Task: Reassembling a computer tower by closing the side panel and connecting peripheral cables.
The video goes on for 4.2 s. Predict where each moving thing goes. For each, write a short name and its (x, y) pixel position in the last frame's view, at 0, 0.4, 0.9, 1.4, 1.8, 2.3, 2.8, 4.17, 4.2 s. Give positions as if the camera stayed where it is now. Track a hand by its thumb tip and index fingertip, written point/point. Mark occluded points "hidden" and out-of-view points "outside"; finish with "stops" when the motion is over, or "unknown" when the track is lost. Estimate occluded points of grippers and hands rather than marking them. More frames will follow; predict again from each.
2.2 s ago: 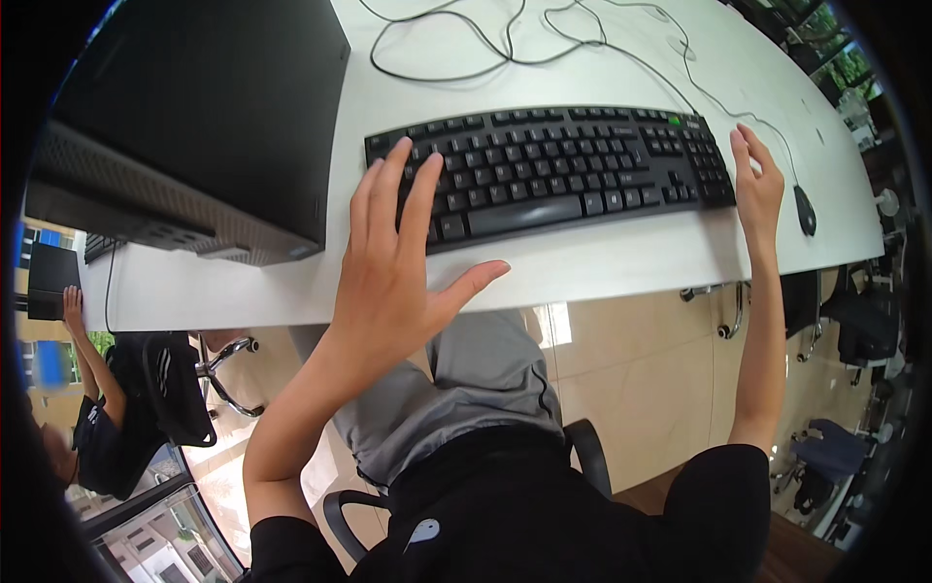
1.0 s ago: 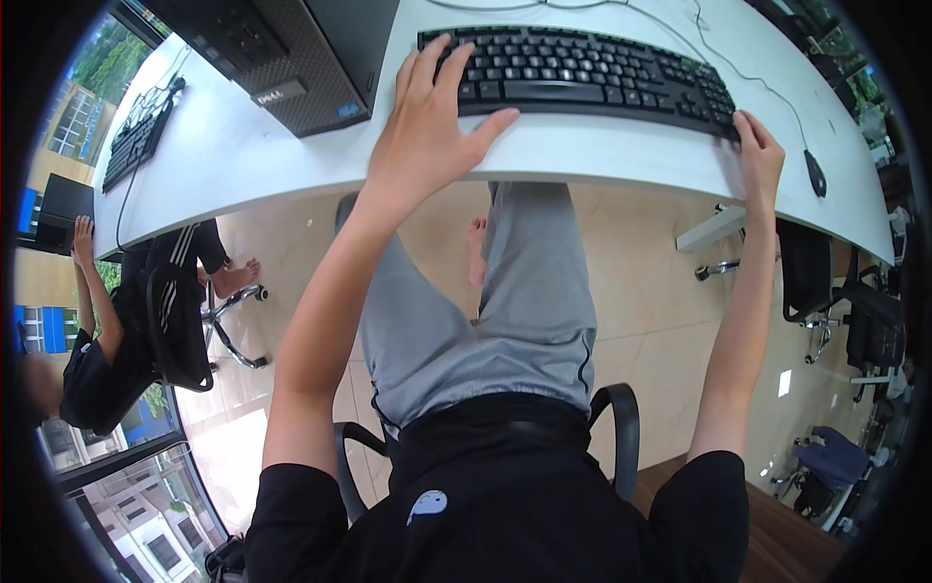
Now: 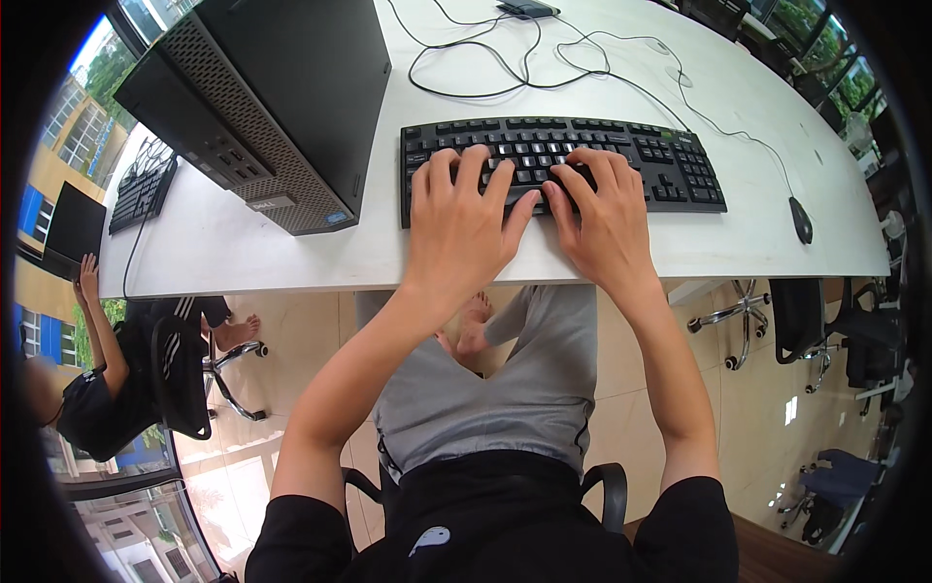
left hand: (526, 198)/(503, 166) (518, 199)/(496, 168) (487, 189)/(458, 153) (502, 190)/(475, 156) (522, 206)/(499, 166) (516, 203)/(488, 170) (521, 201)/(501, 163) (522, 198)/(489, 154) (522, 199)/(490, 155)
right hand: (552, 190)/(557, 169) (547, 194)/(556, 167) (540, 182)/(557, 155) (545, 193)/(552, 177) (550, 200)/(558, 188) (573, 170)/(583, 159) (542, 197)/(551, 182) (544, 184)/(549, 171) (542, 186)/(549, 174)

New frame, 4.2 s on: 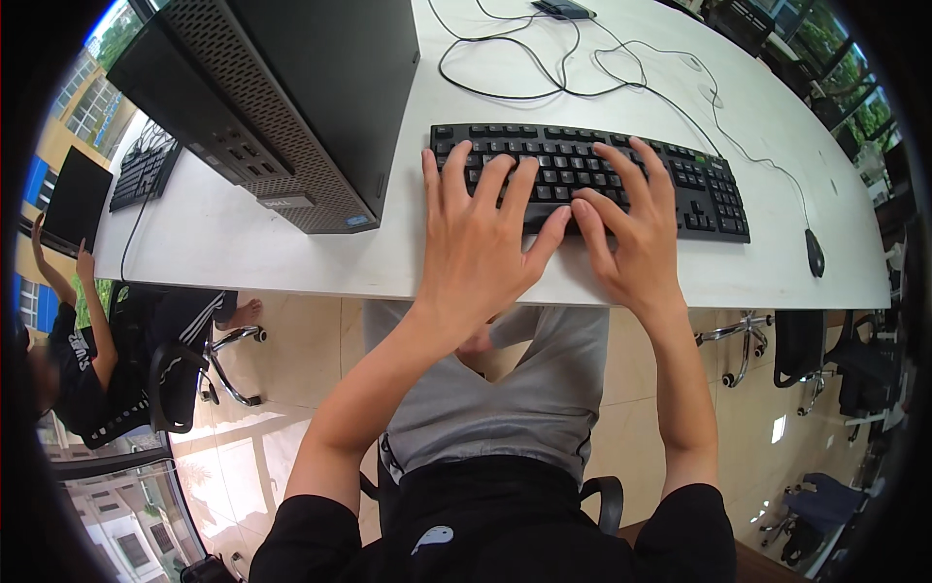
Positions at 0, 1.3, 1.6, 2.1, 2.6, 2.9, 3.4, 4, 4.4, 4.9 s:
left hand: (558, 218)/(527, 167) (547, 188)/(518, 147) (531, 185)/(500, 146) (521, 189)/(496, 150) (517, 190)/(482, 141) (527, 189)/(489, 141) (556, 217)/(537, 172) (516, 185)/(490, 155) (536, 201)/(517, 161) (542, 211)/(520, 168)
right hand: (577, 206)/(585, 193) (597, 186)/(604, 154) (584, 187)/(591, 149) (627, 210)/(627, 189) (658, 203)/(659, 183) (658, 204)/(659, 188) (607, 214)/(614, 195) (604, 204)/(615, 185) (608, 194)/(622, 179) (642, 210)/(648, 206)

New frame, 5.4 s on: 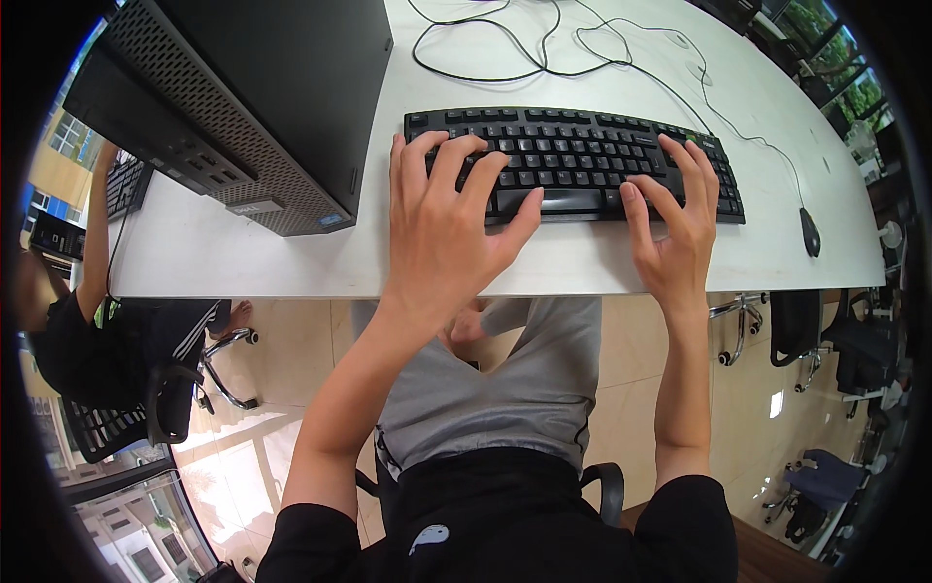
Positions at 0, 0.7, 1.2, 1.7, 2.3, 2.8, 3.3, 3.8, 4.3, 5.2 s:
left hand: (525, 197)/(499, 163) (524, 199)/(500, 183) (526, 201)/(501, 185) (529, 202)/(504, 181) (530, 204)/(505, 166) (527, 201)/(502, 164) (524, 200)/(502, 161) (522, 191)/(499, 166) (524, 195)/(506, 165) (492, 168)/(469, 154)
right hand: (624, 192)/(636, 183) (643, 172)/(655, 158) (621, 193)/(630, 177) (605, 192)/(615, 177) (573, 197)/(587, 180) (575, 199)/(586, 177) (568, 204)/(576, 178) (574, 201)/(582, 180) (566, 192)/(564, 162) (575, 185)/(580, 155)

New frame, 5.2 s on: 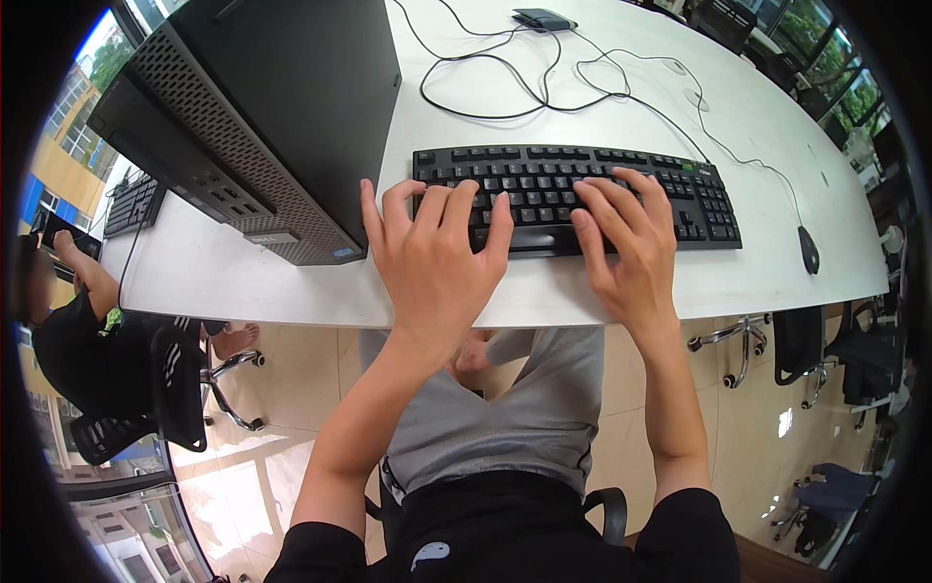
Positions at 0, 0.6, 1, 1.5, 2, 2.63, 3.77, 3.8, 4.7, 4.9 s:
left hand: (494, 205)/(473, 192) (533, 235)/(510, 193) (532, 227)/(512, 184) (494, 207)/(468, 183) (510, 220)/(495, 191) (509, 222)/(492, 211) (523, 229)/(502, 191) (524, 230)/(502, 191) (529, 234)/(506, 193) (531, 235)/(510, 193)
right hand: (573, 219)/(576, 190) (564, 251)/(565, 227) (573, 235)/(575, 213) (542, 223)/(540, 193) (542, 225)/(539, 198) (564, 244)/(560, 225) (576, 220)/(576, 190) (577, 214)/(578, 184) (561, 244)/(558, 220) (565, 245)/(562, 222)

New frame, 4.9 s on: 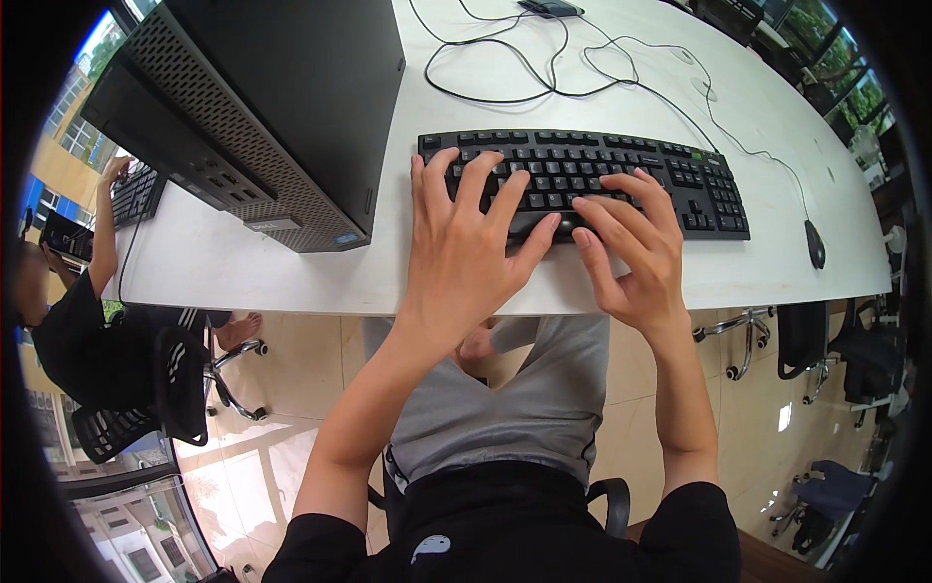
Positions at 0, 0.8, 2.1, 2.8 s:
right hand: (575, 232)/(573, 209) (587, 192)/(591, 166) (576, 216)/(580, 192) (579, 212)/(583, 192)

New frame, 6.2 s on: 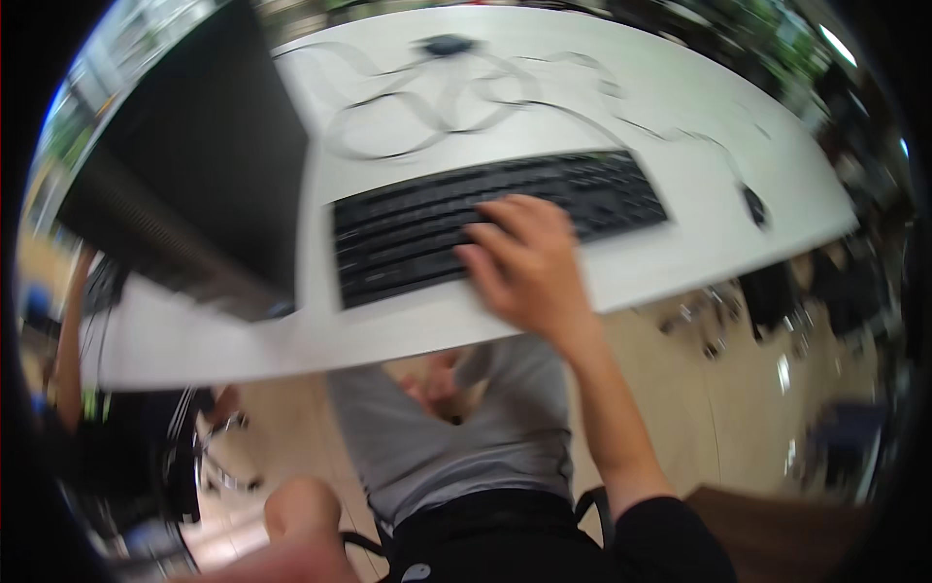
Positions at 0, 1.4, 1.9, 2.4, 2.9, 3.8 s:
right hand: (471, 252)/(480, 231) (495, 234)/(495, 215) (495, 236)/(496, 218) (493, 241)/(492, 221) stops

